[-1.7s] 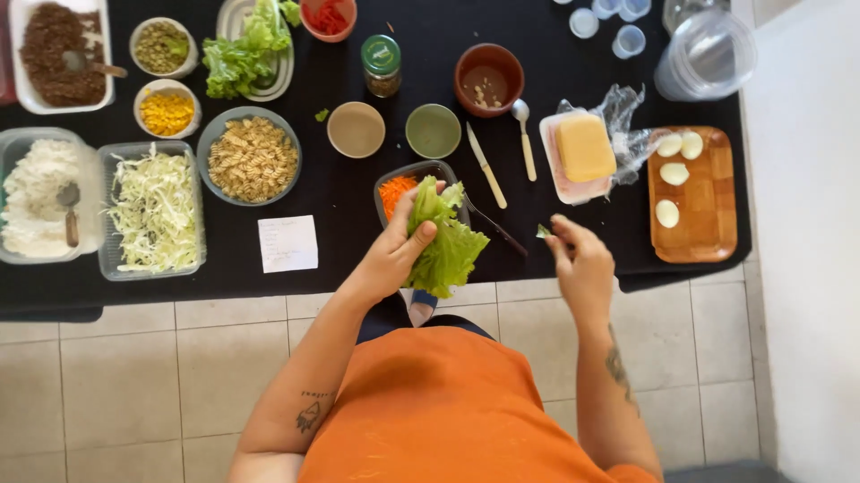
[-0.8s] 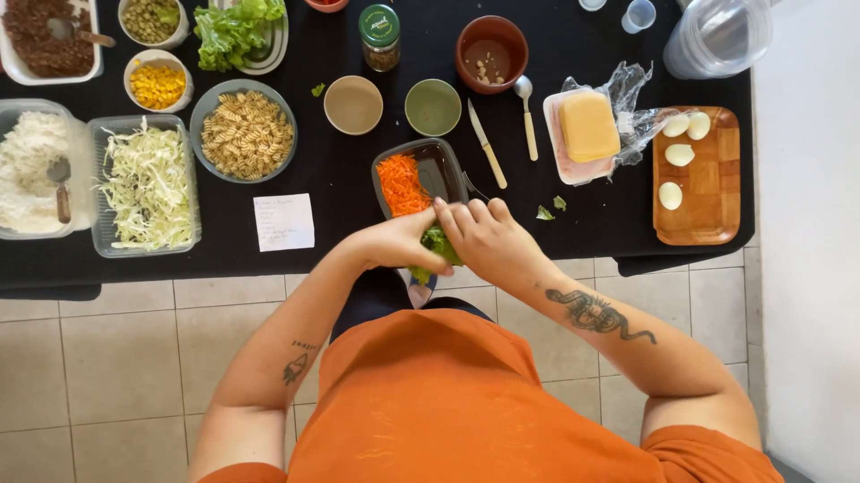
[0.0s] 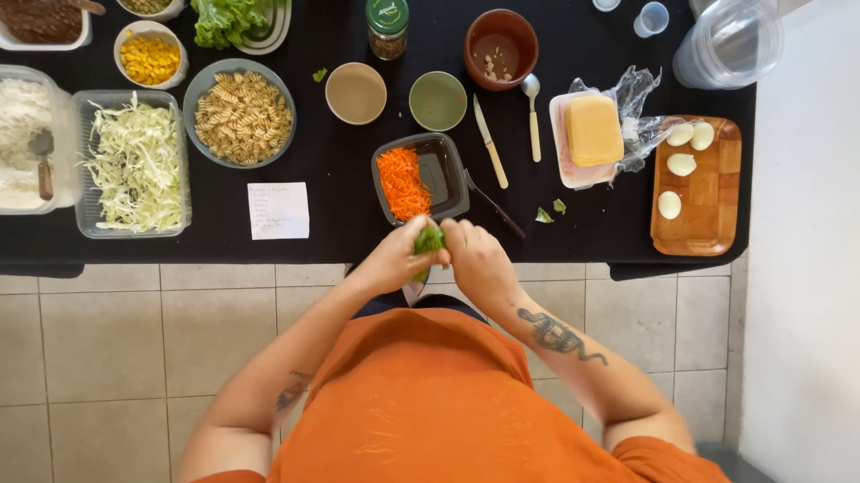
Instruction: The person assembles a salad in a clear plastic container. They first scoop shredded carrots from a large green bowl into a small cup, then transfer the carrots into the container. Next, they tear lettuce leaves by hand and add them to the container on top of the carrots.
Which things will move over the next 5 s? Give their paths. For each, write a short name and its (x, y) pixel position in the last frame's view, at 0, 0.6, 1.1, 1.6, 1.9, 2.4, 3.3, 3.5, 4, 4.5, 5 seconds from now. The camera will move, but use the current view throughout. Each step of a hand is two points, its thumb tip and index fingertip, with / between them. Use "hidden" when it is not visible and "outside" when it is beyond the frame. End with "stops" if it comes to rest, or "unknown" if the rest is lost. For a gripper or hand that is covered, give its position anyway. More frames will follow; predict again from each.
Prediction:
large green lettuce leaf: (429, 241) (405, 202) (392, 179) (362, 174) (411, 194) (438, 174) (417, 178) (426, 170) (426, 166) (413, 173) (428, 163)
knife with cream handle: (490, 142) (490, 142) (490, 142) (488, 136) (505, 154) (443, 174) (430, 176) (426, 172) stops
left hand: (456, 260)/(441, 240) (434, 197)/(416, 200) (413, 194)/(407, 155) (385, 162)/(379, 177) (423, 195)/(419, 197) (443, 178)/(434, 187) (436, 185)/(422, 186) (433, 180)/(425, 188) (423, 174)/(423, 180) (430, 174)/(415, 185) (436, 177)/(433, 184)
right hand: (450, 248)/(447, 228) (450, 225)/(446, 209) (401, 171)/(398, 160) (485, 143)/(495, 138) (503, 158)/(506, 150) (439, 169)/(452, 189) (431, 158)/(441, 190) (423, 175)/(435, 180) (423, 161)/(433, 193) (427, 166)/(447, 192) (427, 169)/(435, 186)

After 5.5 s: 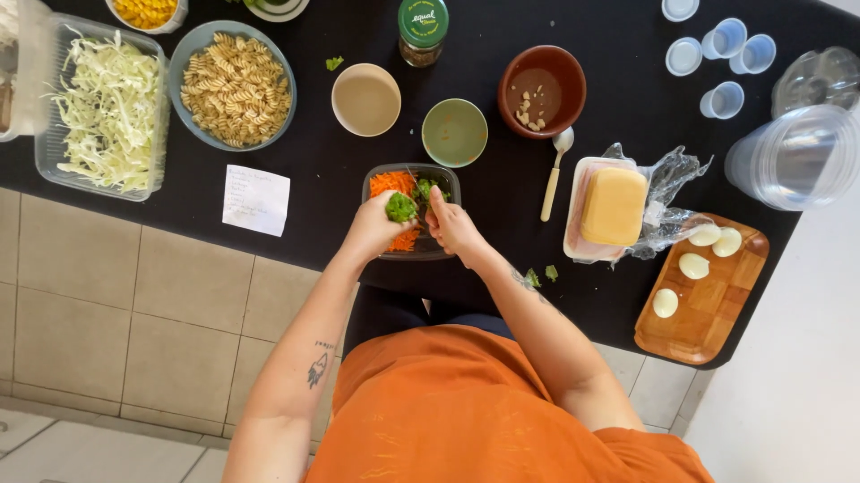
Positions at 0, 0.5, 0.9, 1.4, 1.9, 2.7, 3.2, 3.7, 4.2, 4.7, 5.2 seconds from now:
large green lettuce leaf: (400, 207) (413, 213) (415, 201) (398, 215) (418, 214) (421, 207) (408, 207) (400, 216) (415, 214) (412, 207) (396, 217)
knife with cream handle: (427, 211) (420, 204) (409, 206) (438, 228) (425, 205) (421, 201) (420, 214) (417, 216) (422, 205) (420, 216) (420, 208)
left hand: (410, 222)/(406, 204) (420, 223)/(414, 228) (412, 213)/(410, 219) (423, 216)/(407, 231) (428, 235)/(422, 221) (422, 221)/(420, 217) (399, 223)/(399, 204) (412, 222)/(394, 223) (419, 231)/(412, 234) (402, 213)/(407, 206) (410, 215)/(391, 229)
right hand: (433, 186)/(437, 225) (408, 220)/(427, 223) (408, 207)/(423, 236) (446, 173)/(430, 225) (407, 225)/(432, 224) (414, 217)/(434, 223) (420, 190)/(427, 229) (409, 214)/(428, 235) (407, 222)/(433, 229) (420, 191)/(427, 226) (417, 209)/(422, 220)

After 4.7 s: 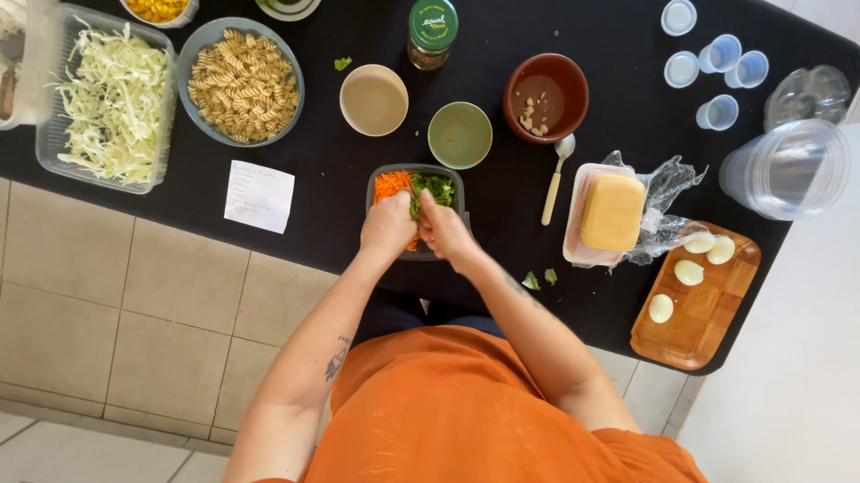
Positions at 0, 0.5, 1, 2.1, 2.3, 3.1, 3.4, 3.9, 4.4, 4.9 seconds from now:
large green lettuce leaf: (414, 207) (399, 216) (417, 204) (418, 205) (418, 207) (416, 196) (421, 197) (418, 190) (425, 195) (416, 194)
left hand: (405, 212)/(409, 206) (413, 214)/(394, 227) (416, 216)/(406, 193) (420, 238)/(429, 198) (413, 233)/(418, 220) (411, 217)/(406, 217) (404, 217)/(412, 221) (407, 215)/(410, 212) (409, 209)/(418, 220) (410, 206)/(410, 218)
right hand: (424, 190)/(430, 225) (421, 208)/(424, 219) (416, 213)/(426, 211) (418, 216)/(430, 219) (420, 211)/(433, 219) (421, 193)/(424, 228) (416, 204)/(428, 226) (420, 196)/(422, 231) (423, 213)/(414, 214) (416, 198)/(434, 229)

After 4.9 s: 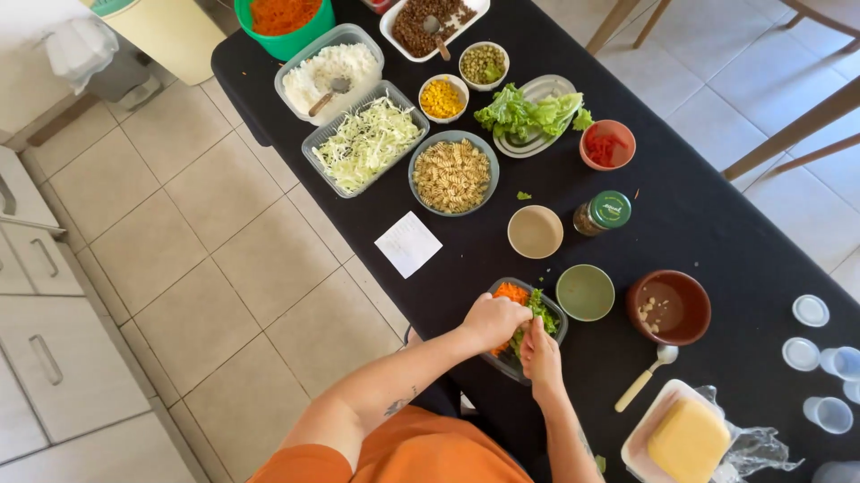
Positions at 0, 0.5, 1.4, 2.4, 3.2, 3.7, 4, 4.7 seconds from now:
large green lettuce leaf: (533, 314) (532, 312) (536, 317) (532, 326) (539, 340) (542, 326) stops
knife with cream handle: hidden hidden hidden (540, 349) (587, 367) (601, 372) stops
left hand: (522, 320)/(516, 329) (522, 321)/(514, 331) (519, 326)/(517, 331) (543, 332)/(540, 318) (517, 364)/(550, 323) (526, 334)/(542, 298) (529, 329)/(536, 303) (494, 140)/(497, 132)
right hand: (537, 316)/(537, 349) (533, 317)/(522, 344) (538, 322)/(530, 352) (572, 323)/(548, 360) (584, 357)/(587, 373) (583, 359)/(610, 349) (544, 331)/(559, 317) (563, 298)/(566, 284)

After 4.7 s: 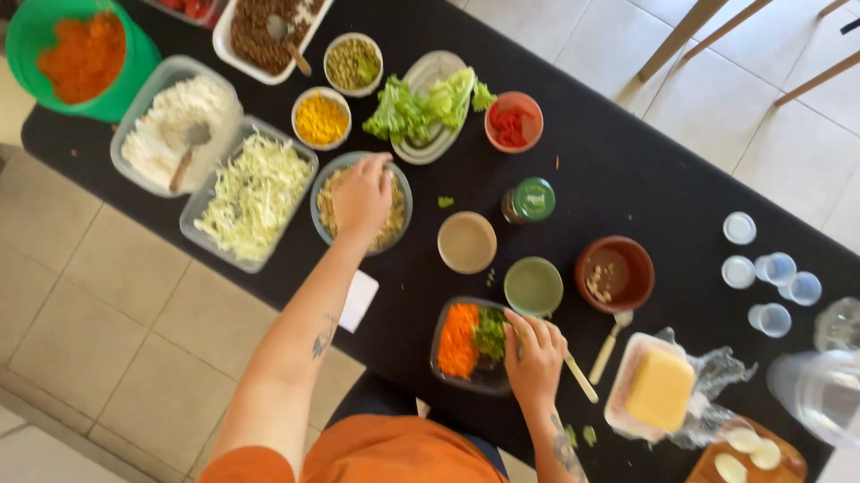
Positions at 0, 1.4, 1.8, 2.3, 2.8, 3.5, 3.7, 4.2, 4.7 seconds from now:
knife with cream handle: (571, 362) (571, 362) (571, 362) (571, 361) (522, 353) (508, 349) (507, 341) (502, 337) (493, 341)
smaller green lettuce leaf: hidden (512, 414) (497, 405) (471, 354) (500, 359) (502, 353) (498, 346) (493, 339) (491, 344)
left hand: (388, 171)/(389, 159) (510, 406)/(521, 389) (486, 375)/(510, 383) (472, 358)/(480, 350) (485, 356)/(504, 340) (496, 350)/(499, 343) (495, 348)/(501, 339) (482, 341)/(492, 332) (480, 342)/(488, 337)
right hand: (509, 326)/(507, 312) (508, 410)/(521, 398) (513, 421)/(506, 420) (571, 372)/(576, 364) (522, 365)/(519, 362) (502, 364)/(506, 365) (508, 350)/(496, 362) (501, 344)/(498, 365) (502, 336)/(492, 366)

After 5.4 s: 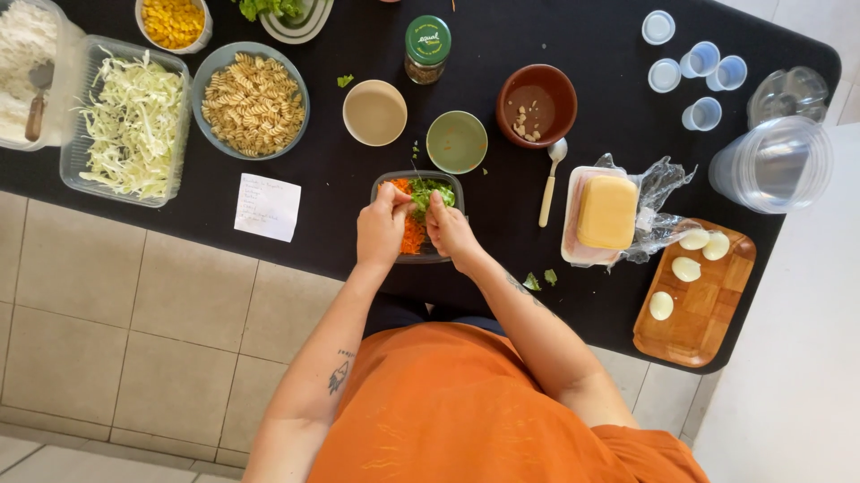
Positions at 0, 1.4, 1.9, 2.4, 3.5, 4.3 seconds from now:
knife with cream handle: hidden hidden (437, 217) (458, 184) (510, 206) (510, 206)
smaller green lettuce leaf: (421, 200) (420, 194) (434, 200) (436, 208) (434, 210) (432, 202)
left hand: (409, 203)/(406, 202) (415, 208)/(403, 205) (421, 202)/(419, 197) (432, 243)/(432, 189) (428, 237)/(427, 200) (426, 208)/(424, 189)
right hand: (433, 188)/(440, 225) (427, 194)/(436, 226) (462, 182)/(449, 230) (455, 207)/(465, 196) (442, 239)/(442, 204) (437, 213)/(438, 199)

